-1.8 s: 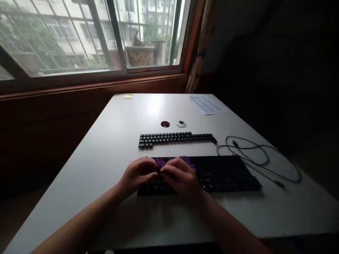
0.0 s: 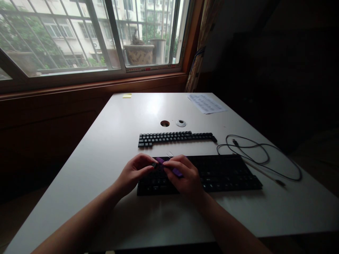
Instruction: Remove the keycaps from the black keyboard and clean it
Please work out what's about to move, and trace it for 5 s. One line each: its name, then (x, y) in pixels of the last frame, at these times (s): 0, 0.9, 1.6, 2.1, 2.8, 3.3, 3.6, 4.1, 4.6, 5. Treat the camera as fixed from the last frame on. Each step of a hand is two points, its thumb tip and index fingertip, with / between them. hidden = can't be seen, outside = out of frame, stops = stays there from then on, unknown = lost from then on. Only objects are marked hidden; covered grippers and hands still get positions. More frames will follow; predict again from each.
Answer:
purple cleaning cloth: (172, 169) (181, 162) (170, 165) (220, 147) (233, 156) stops
black keycap: (155, 165) (156, 168) (154, 163) (155, 165) (156, 165) (157, 164) (157, 164) (161, 148) (157, 147) (156, 146)
left hand: (154, 167)/(153, 163) (157, 172)/(156, 166) (153, 166)/(152, 163) (154, 169)/(154, 164) (155, 168)/(157, 163) (156, 169)/(155, 164) (155, 168)/(155, 164) (146, 159)/(149, 157) (145, 161)/(149, 160) (145, 161)/(149, 160)
right hand: (168, 168)/(164, 164) (164, 172)/(159, 166) (169, 169)/(165, 164) (238, 143)/(242, 138) (191, 155)/(188, 154) (161, 168)/(159, 164) (161, 168)/(159, 164) (163, 150)/(162, 149) (158, 149)/(158, 147) (160, 148)/(156, 146)

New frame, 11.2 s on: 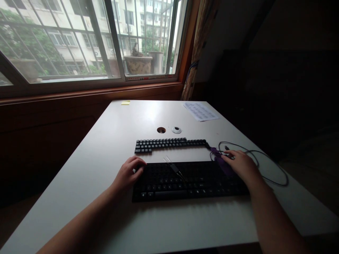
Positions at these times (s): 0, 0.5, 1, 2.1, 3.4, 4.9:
purple cleaning cloth: (221, 160) (235, 157) (240, 160) stops
right hand: (223, 156)/(224, 153) (249, 154)/(248, 153) (209, 146)/(208, 143) stops

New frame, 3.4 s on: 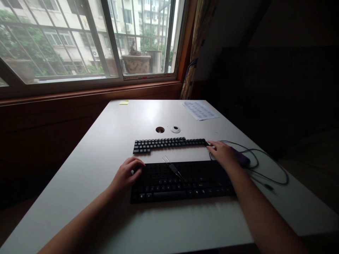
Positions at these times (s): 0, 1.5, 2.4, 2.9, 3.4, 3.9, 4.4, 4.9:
wire keycap puller: (173, 167) (173, 167) (173, 167) (173, 167) (174, 168) (176, 170) (171, 168) (165, 170)
left hand: (141, 168)/(145, 168) (141, 169)/(145, 168) (141, 168)/(145, 168) (141, 169)/(146, 168) (139, 167)/(144, 167) (136, 165)/(139, 165) (136, 165)/(137, 167) (136, 165)/(136, 167)
right hand: (209, 146)/(207, 142) (209, 147)/(206, 143) (209, 147)/(207, 143) (211, 143)/(209, 140) (180, 168)/(169, 168) (183, 172)/(175, 172) (169, 172)/(172, 175) (164, 174)/(171, 182)

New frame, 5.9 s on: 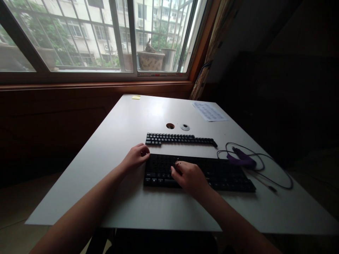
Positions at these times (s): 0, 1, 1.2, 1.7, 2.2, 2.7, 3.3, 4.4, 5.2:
wire keycap puller: (177, 165) (184, 157) (182, 156) (182, 162) (183, 162) (179, 161) (180, 160) (181, 158) (183, 158)
black keycap: hidden (169, 163) (165, 162) (163, 166) (164, 166) (161, 165) (162, 163) (161, 161) (161, 156)
left hand: (149, 154)/(149, 156) (159, 162)/(161, 160) (163, 167)/(165, 161) (162, 168)/(164, 163) (162, 168)/(165, 163) (160, 168)/(161, 161) (160, 166)/(162, 160) (161, 165)/(163, 159) (159, 160)/(161, 155)
right hand: (174, 167)/(179, 175) (183, 159)/(184, 166) (180, 159)/(181, 166) (180, 165)/(179, 172) (180, 164)/(178, 171) (180, 161)/(179, 167) (179, 161)/(180, 167) (180, 159)/(179, 166) (181, 158)/(181, 165)

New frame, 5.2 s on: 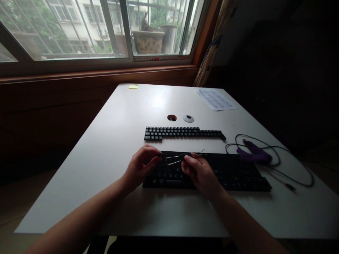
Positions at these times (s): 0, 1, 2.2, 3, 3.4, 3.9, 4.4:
wire keycap puller: (186, 156) (186, 156) (182, 163) (181, 165) stops
black keycap: (160, 155) (160, 152) (161, 152) (162, 156) (164, 158) (168, 143) (166, 141)
right hand: (185, 156)/(185, 164) (183, 158)/(183, 166) (184, 166)/(180, 160) (182, 161)/(177, 158) (168, 162)/(165, 158) (170, 145)/(169, 144) (168, 142)/(167, 141)

